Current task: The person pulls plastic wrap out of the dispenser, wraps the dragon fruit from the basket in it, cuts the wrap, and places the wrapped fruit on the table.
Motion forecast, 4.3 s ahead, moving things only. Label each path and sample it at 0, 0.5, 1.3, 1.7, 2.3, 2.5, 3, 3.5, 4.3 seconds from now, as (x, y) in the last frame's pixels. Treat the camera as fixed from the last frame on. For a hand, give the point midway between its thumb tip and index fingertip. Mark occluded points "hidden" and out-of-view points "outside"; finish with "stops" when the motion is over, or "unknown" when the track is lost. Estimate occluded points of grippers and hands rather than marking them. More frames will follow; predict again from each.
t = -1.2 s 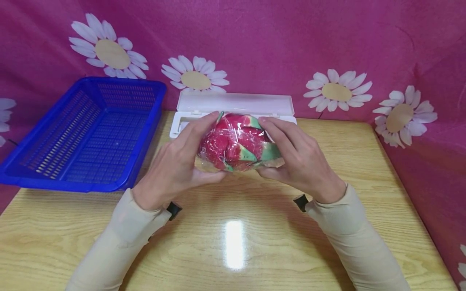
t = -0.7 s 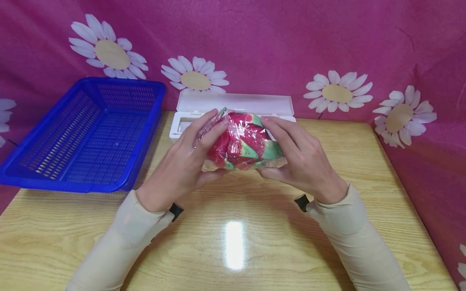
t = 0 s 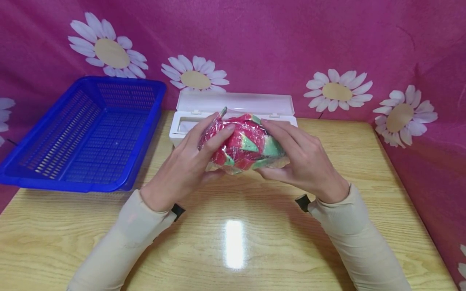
dragon fruit in plastic wrap: (240, 143) (243, 145) (244, 150) (246, 153) (245, 158) (245, 159) (244, 162) (243, 165) (243, 170)
left hand: (233, 152) (235, 153) (237, 156) (237, 160) (236, 161) (236, 161) (237, 163) (237, 167) (238, 172)
right hand: (260, 146) (261, 144) (262, 148) (263, 152) (260, 155) (260, 155) (260, 158) (255, 162) (251, 171)

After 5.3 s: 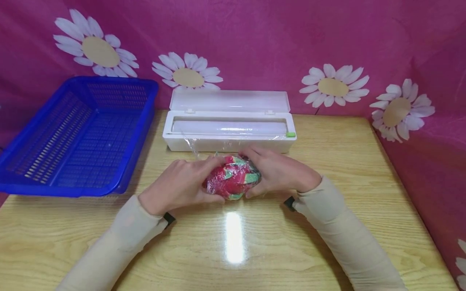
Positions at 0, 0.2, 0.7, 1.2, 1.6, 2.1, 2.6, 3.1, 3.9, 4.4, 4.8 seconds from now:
left hand: (228, 180) (227, 179) (216, 178) (208, 180) stops
right hand: (244, 175) (243, 176) (243, 175) (249, 173) (254, 175) (257, 171) (257, 173) (256, 166) (275, 171) (267, 179) (269, 174)

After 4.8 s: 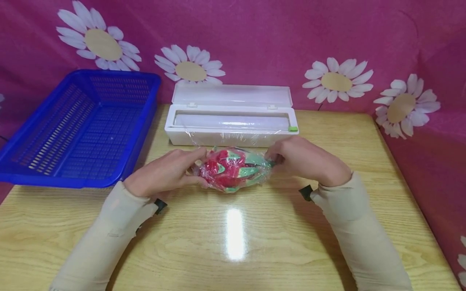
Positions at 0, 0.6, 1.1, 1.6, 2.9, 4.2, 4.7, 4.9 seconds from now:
dragon fruit in plastic wrap: (233, 169) (232, 170) (232, 170) (236, 177) (240, 187) stops
left hand: (214, 175) (211, 175) (217, 171) (218, 181) (223, 189) (218, 148) (221, 141) (224, 139)
right hand: (271, 169) (263, 159) (256, 166) (260, 174) (266, 161) (287, 120) (286, 123) (288, 124)

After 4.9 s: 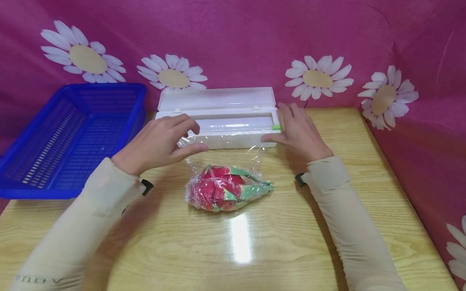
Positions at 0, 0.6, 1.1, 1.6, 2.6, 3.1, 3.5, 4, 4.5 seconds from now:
left hand: (205, 142) (219, 130) (230, 126) (242, 123) (272, 127) (279, 133) (275, 132) (270, 132) (269, 133)
right hand: (272, 123) (272, 127) (274, 133) (273, 134) (272, 134) (267, 136) stops

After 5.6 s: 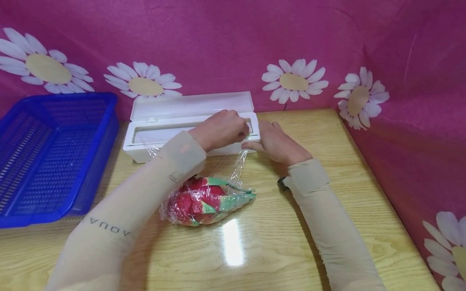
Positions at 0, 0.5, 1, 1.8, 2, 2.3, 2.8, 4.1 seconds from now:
green slide cutter: (247, 137) (245, 138) (243, 137) (237, 137) (236, 136) (234, 136) (232, 136) (216, 138)
left hand: (247, 139) (243, 139) (241, 139) (235, 141) (233, 141) (232, 142) (231, 142) (213, 142)

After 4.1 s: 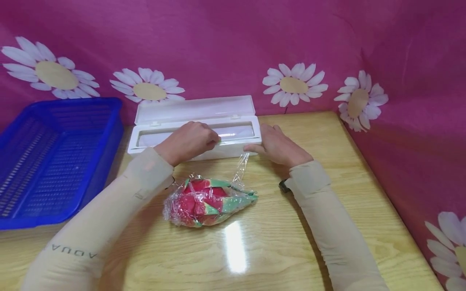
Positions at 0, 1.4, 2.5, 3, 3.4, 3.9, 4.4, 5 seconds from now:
green slide cutter: (218, 141) (200, 143) (171, 146) (162, 147) (155, 145) (147, 145) (146, 146) (134, 146)
left hand: (215, 144) (195, 145) (170, 149) (163, 149) (154, 150) (148, 150) (145, 150) (131, 149)

